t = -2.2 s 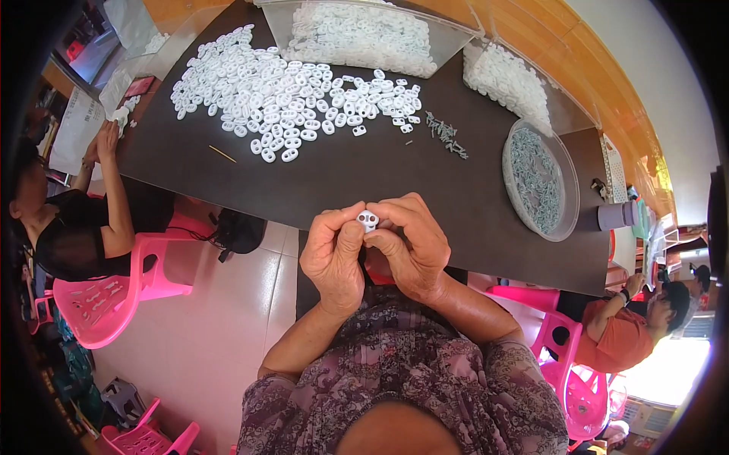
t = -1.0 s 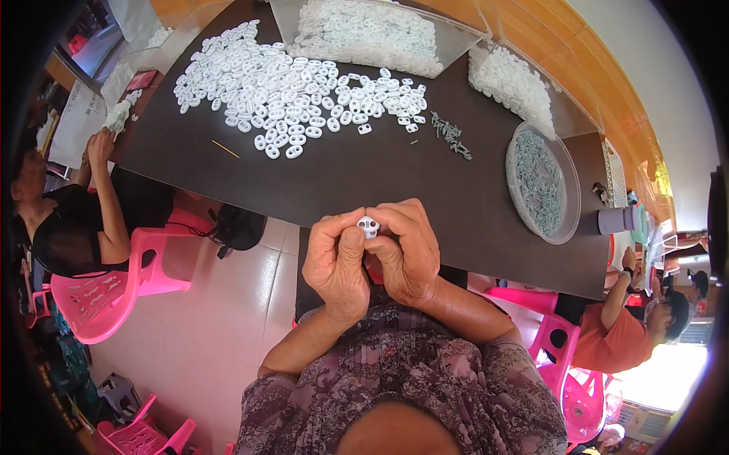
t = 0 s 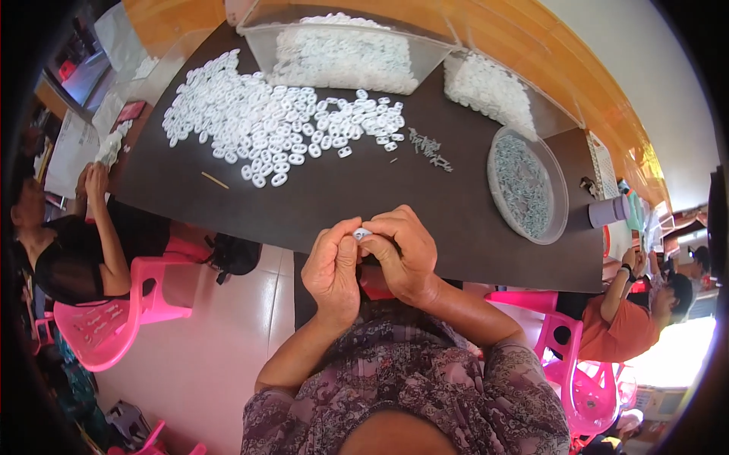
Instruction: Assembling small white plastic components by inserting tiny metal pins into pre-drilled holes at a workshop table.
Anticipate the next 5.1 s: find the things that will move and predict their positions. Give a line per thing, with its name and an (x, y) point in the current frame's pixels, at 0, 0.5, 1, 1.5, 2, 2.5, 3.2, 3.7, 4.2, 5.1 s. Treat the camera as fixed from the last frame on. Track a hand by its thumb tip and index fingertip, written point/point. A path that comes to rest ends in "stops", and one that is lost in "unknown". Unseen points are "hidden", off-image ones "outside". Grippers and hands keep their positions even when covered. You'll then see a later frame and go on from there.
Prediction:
small white plastic insert: (344, 151) (344, 151) (344, 151) (352, 167) (360, 184) (370, 214) (370, 225) stops
tiny metal pin: (394, 160) (394, 160) (394, 160) (394, 160) (390, 186) (385, 216) (378, 228) stops
left hand: (349, 236)/(352, 221) (371, 182)/(378, 171) (327, 159)/(329, 152) (340, 159)/(336, 155) (359, 184)/(358, 186) (367, 213)/(369, 210) (369, 223)/(370, 222) (370, 225)/(371, 223) (371, 225)/(373, 222) (371, 225)/(374, 215)
right hand: (372, 233)/(375, 224) (547, 100)/(549, 93) (544, 84)/(547, 76) (423, 164)/(422, 155) (401, 162)/(399, 162) (391, 218)/(391, 204) (385, 229)/(385, 217) (383, 230)/(383, 218) (384, 227)/(385, 215) (387, 223)/(383, 217)

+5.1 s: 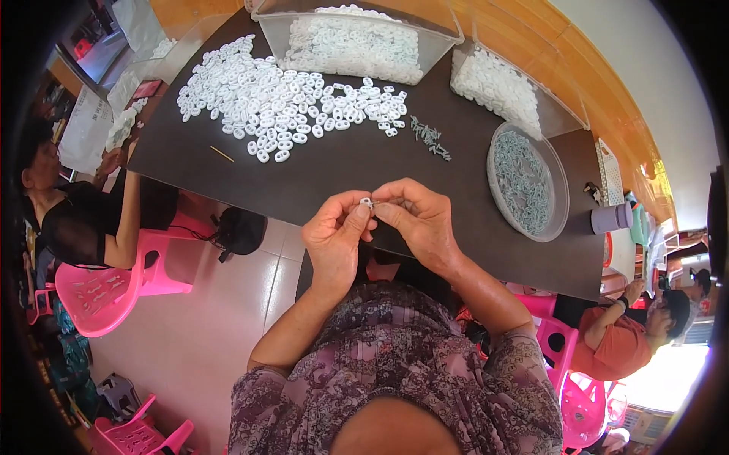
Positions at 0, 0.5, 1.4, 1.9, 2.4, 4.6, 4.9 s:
small white plastic insert: (366, 202) (356, 188) (355, 198) (353, 186) (359, 189) (364, 196) (364, 199)
tiny metal pin: (372, 205) (363, 187) (363, 194) (361, 186) (367, 185) hidden hidden
white oval plastic shell: hidden hidden hidden (370, 158) (376, 177) (368, 188) (366, 191)
left hand: (365, 206)/(369, 197) (355, 191)/(358, 182) (354, 200)/(355, 191) (355, 191)/(356, 180) (361, 192)/(361, 179) (356, 194)/(359, 176) (355, 195)/(358, 180)
right hand: (381, 206)/(377, 199) (380, 164)/(375, 159) (364, 136)/(358, 130) (371, 160)/(375, 153) (384, 175)/(380, 169) (373, 200)/(373, 179) (370, 208)/(372, 181)

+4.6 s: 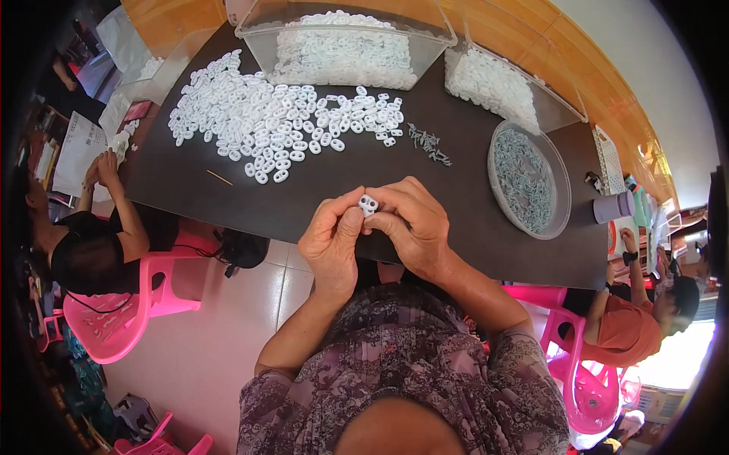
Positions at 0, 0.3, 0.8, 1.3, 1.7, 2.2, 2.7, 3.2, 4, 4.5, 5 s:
white oval plastic shell: (369, 202) (368, 206) (366, 211) (363, 212) (360, 213) (366, 217) (366, 215) (367, 225) (426, 170) hidden hidden
left hand: (358, 210)/(360, 190) (357, 211)/(359, 195) (359, 216)/(359, 197) (354, 214)/(355, 200) (350, 217)/(354, 206) (353, 221)/(357, 212) (352, 216)/(358, 215) (350, 229)/(356, 222) (342, 194)/(346, 183) (364, 156)/(370, 151) (381, 157)/(384, 155)
right hand: (376, 213)/(374, 193) (373, 222)/(373, 195) (378, 215)/(373, 197) (366, 225)/(368, 198) (363, 224)/(366, 200) (363, 226)/(369, 204) (364, 220)/(370, 202) (359, 231)/(369, 210) (437, 171)/(435, 166) (537, 59)/(542, 53) (479, 104)/(478, 94)

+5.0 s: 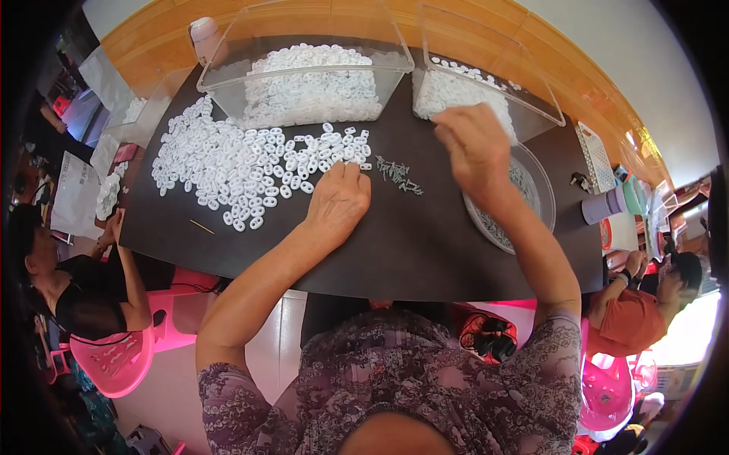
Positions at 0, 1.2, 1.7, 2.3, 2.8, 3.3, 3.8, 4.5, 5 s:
tiny metal pin: hidden hidden hidden hidden hidden hidden (369, 223) (355, 246) (352, 248)
left hand: (355, 191)/(357, 189) (353, 238)/(352, 229) (340, 233)/(341, 230) (337, 235)/(339, 233) (340, 235)/(341, 232) (338, 235)/(339, 232) (342, 238)/(345, 237) (348, 247)/(349, 242) (346, 249)/(346, 244)
right hand: (445, 129)/(442, 120) (359, 238)/(363, 237) (396, 161)/(394, 156) (392, 170)/(394, 168) (394, 176)/(395, 175) (392, 185)/(393, 185) (378, 224)/(379, 220) (364, 250)/(364, 239) (362, 252)/(361, 241)

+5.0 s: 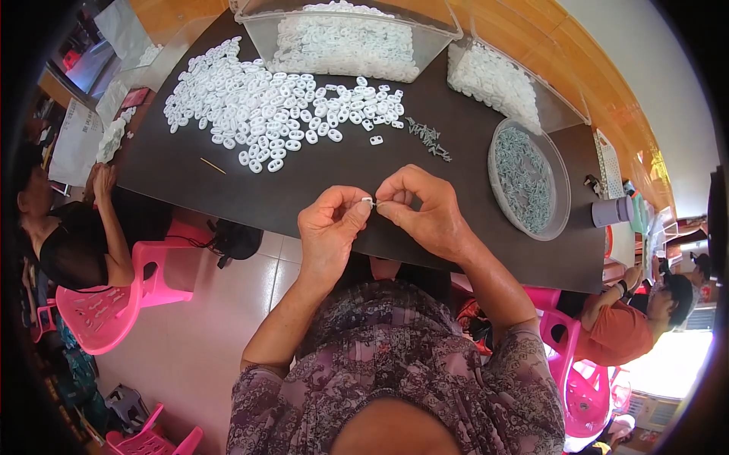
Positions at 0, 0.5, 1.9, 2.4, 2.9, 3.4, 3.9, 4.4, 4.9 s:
small white plastic insert: (368, 200) (367, 204) (347, 187) (345, 184) (345, 179) (347, 184) (360, 197) stops
tiny metal pin: (375, 204) (373, 205) (356, 187) (356, 184) (353, 181) (356, 183) (370, 192) (367, 193) hidden
white oval plastic shell: hidden hidden (337, 140) (368, 177) (368, 192) (375, 185) (376, 185) (372, 186) (370, 192)
left hand: (369, 203)/(370, 199) (368, 206)/(366, 205) (345, 188)/(347, 184) (344, 184)/(345, 183) (342, 179)/(348, 177) (342, 185)/(348, 181) (361, 198)/(362, 188) (363, 199)/(362, 188) (366, 200)/(361, 181)
right hand: (384, 210)/(386, 198) (377, 209)/(380, 200) (341, 141)/(348, 137) (371, 167)/(367, 171) (370, 181)/(363, 180) (379, 189)/(374, 174) (386, 184)/(380, 174) (383, 188)/(375, 177) (382, 192)/(374, 182)

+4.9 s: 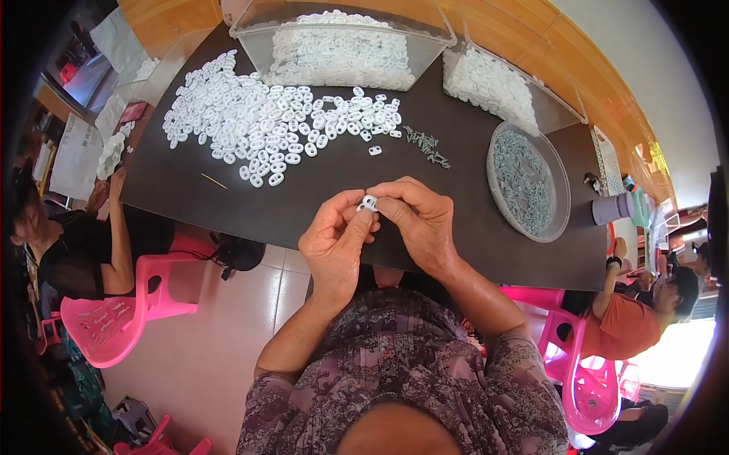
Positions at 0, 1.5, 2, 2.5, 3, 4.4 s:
small white plastic insert: (363, 207) (375, 215) (375, 220) (377, 224) hidden (368, 233)
white oval plastic shell: (370, 202) (377, 207) (377, 213) (377, 217) (380, 226) (369, 225)
left hand: (367, 211)/(361, 192) (367, 214)/(369, 193) (365, 217)/(368, 205) (366, 218)/(368, 204) (367, 230)/(371, 214) (351, 226)/(359, 217)
right hand: (382, 202)/(374, 193) (381, 223)/(383, 196) (376, 223)/(384, 202) (374, 231)/(385, 203) (376, 231)/(386, 212) (363, 240)/(377, 213)

